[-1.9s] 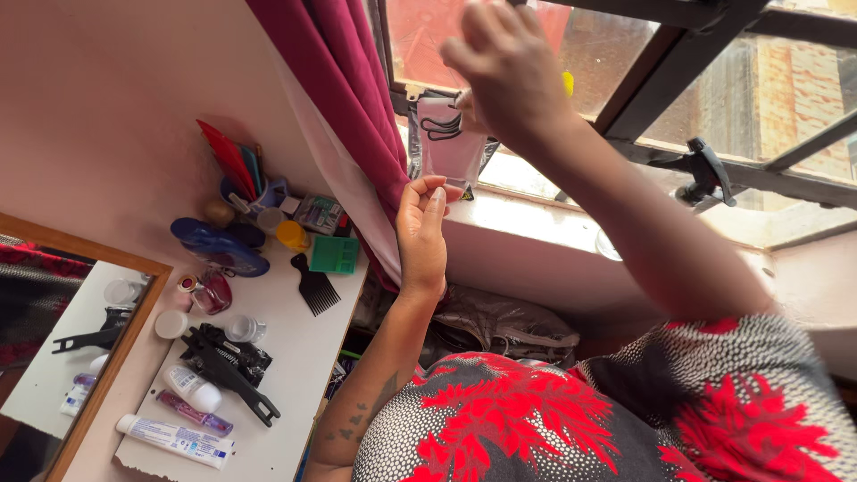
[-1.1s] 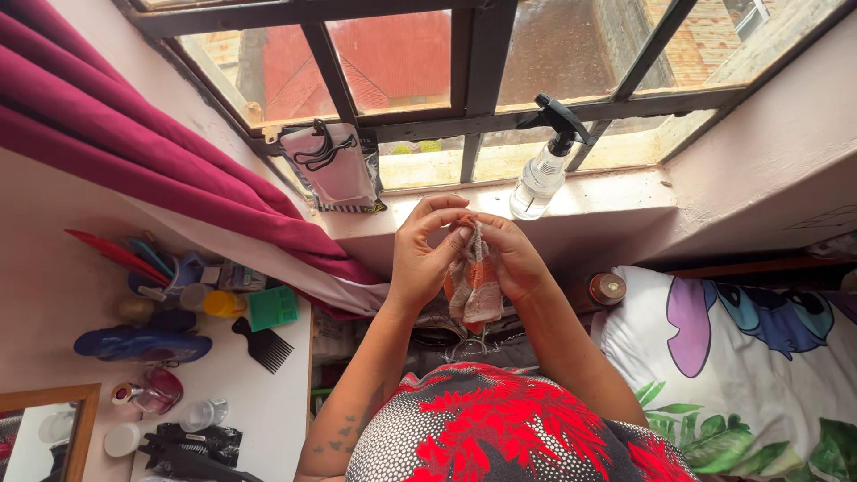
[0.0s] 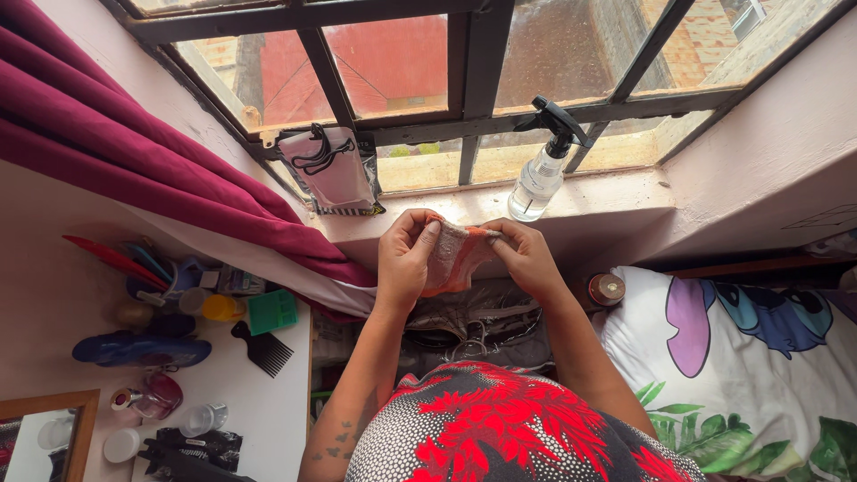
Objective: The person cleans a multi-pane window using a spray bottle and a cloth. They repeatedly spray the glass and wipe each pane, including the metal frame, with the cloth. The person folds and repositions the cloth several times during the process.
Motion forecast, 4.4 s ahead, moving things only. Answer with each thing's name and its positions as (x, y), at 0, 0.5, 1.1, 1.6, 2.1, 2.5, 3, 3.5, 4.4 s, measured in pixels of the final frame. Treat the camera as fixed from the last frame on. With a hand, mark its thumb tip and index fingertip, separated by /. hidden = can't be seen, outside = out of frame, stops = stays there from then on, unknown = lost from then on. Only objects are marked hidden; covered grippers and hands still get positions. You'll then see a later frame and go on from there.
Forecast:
orange and beige cloth: (453, 257) (464, 247) (478, 267) (461, 256) (469, 261) (465, 267) (462, 253) (424, 190) hidden
left hand: (436, 224)/(440, 222) (416, 219)/(419, 219) (473, 263)/(465, 253) (454, 241)/(454, 233) (458, 245)/(456, 233) (451, 239)/(462, 236) (451, 229)/(451, 223) (403, 179)/(406, 170) (345, 169)/(335, 158)
right hand: (489, 241)/(479, 232) (502, 233)/(506, 215) (496, 240)/(497, 233) (489, 276)/(486, 263) (465, 268)/(468, 236) (469, 255)/(467, 244) (458, 252)/(452, 239) (411, 182)/(411, 166) (349, 107)/(350, 106)

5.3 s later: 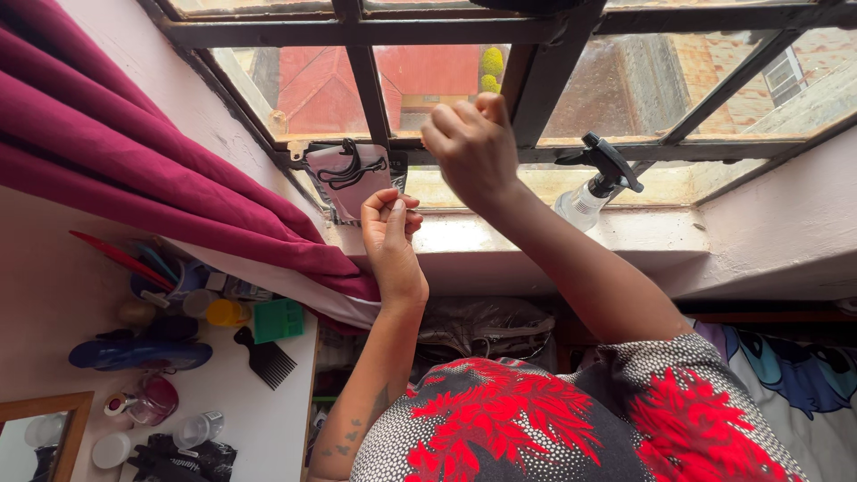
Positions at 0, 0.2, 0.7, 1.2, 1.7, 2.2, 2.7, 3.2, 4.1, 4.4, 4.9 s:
orange and beige cloth: (431, 137) (430, 138) (428, 140) (418, 128) (420, 140) (398, 140) (508, 291) (536, 314) (468, 306) (453, 291) (435, 279)
clear spray bottle with black trigger: (589, 194) (589, 194) (589, 194) (589, 194) (589, 194) (589, 194) (589, 194) (589, 194) (571, 256) (555, 312) (532, 368)
left hand: (399, 204)/(395, 194) (402, 204)/(402, 193) (408, 203)/(410, 196) (411, 202)/(412, 195) (394, 218)/(397, 212) (389, 224)/(391, 220) (498, 261)/(511, 230) (546, 295)/(550, 275) (442, 276)/(456, 265) (406, 272)/(444, 247) (424, 261)/(433, 231)
right hand: (434, 128)/(436, 138) (423, 133)/(422, 140) (435, 131)/(437, 139) (423, 134)/(425, 144) (421, 130)/(429, 144) (391, 135)/(396, 138) (518, 227)/(490, 244) (536, 261)/(504, 248) (587, 225)/(593, 216) (600, 276)/(579, 248) (586, 374)/(536, 315)

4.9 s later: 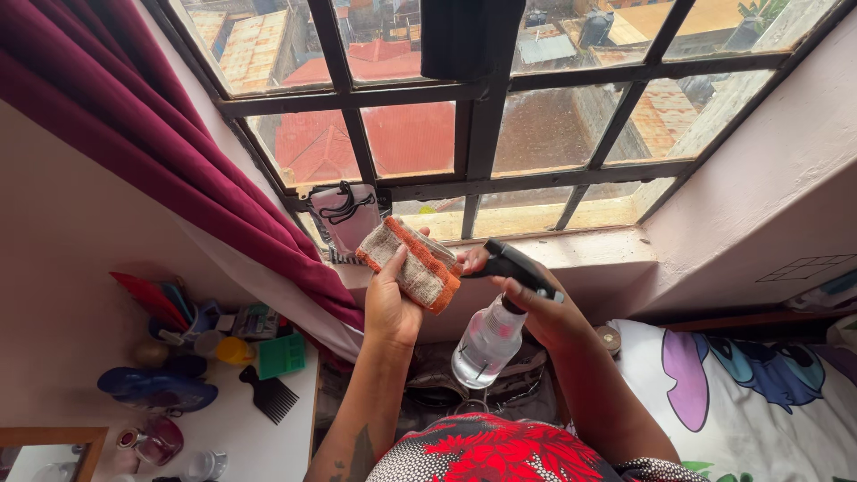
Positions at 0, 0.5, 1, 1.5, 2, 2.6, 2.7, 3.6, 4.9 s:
orange and beige cloth: (411, 262) (355, 143) (294, 64) (331, 91) (507, 95) (633, 118) (643, 123) (546, 180) (451, 244)
clear spray bottle with black trigger: (494, 328) (443, 265) (402, 209) (434, 196) (611, 186) (784, 191) (789, 196) (684, 253) (534, 235)
left hand: (401, 247)/(406, 227) (341, 133)/(351, 101) (264, 44)/(272, 32) (301, 67)/(306, 50) (494, 68)/(496, 57) (628, 89)/(629, 79) (639, 95)/(642, 86) (537, 163)/(538, 151) (441, 230)/(445, 219)
right hand: (508, 286)/(477, 260) (432, 235)/(482, 118) (380, 129)/(428, 7) (492, 95)/(527, 17) (674, 123)/(693, 75) outside outside (663, 211)/(682, 189) (510, 213)/(517, 191)

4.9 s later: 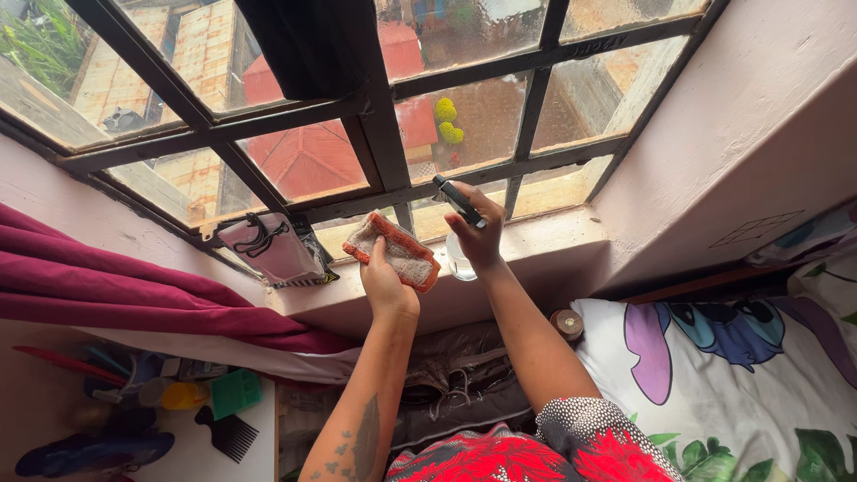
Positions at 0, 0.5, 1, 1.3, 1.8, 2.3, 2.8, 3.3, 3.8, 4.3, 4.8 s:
orange and beige cloth: (392, 252) (377, 273) (438, 267) (508, 212) outside outside outside outside outside outside outside
clear spray bottle with black trigger: (462, 241) (412, 241) (389, 225) stops
left hand: (377, 239)/(382, 226) (355, 261)/(362, 252) (431, 251)/(434, 235) (508, 203)/(485, 165) (471, 75)/(430, 32) (468, 75)/(421, 34) (464, 78)/(423, 36) (456, 95)/(416, 49) (447, 126)/(388, 63) (439, 127)/(377, 61) (287, 152)/(227, 106)
right hand: (445, 213)/(452, 185) (402, 239)/(406, 222) (488, 224)/(451, 224) (515, 214)/(492, 198) (664, 21)/outside outside outside outside outside (436, 11)/outside (420, 2)/outside

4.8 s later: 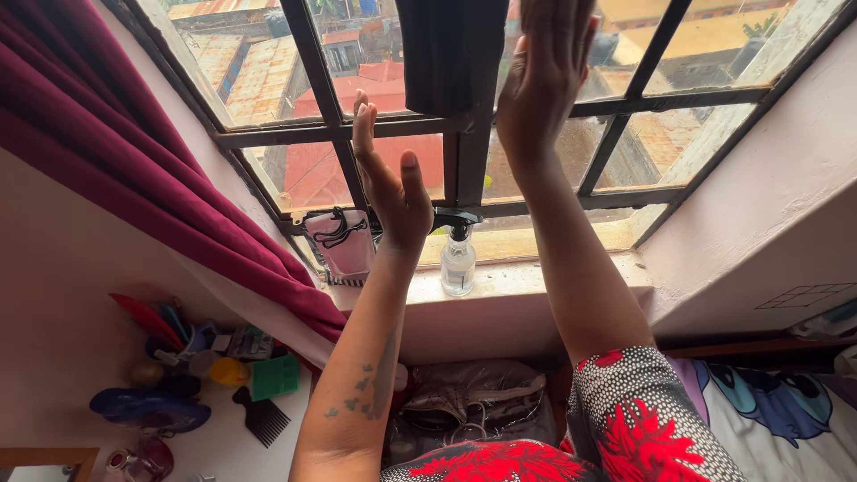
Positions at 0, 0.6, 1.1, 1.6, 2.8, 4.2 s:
orange and beige cloth: (589, 33) (516, 50) (328, 21) (319, 35) hidden outside
left hand: (406, 152)/(365, 106) (311, 147)/(287, 114) (321, 132)/(301, 78) (322, 135)/(307, 81) outside outside
right hand: (527, 46)/outside (525, 88)/(521, 43) (343, 55)/(325, 2) (349, 71)/(320, 20) outside outside

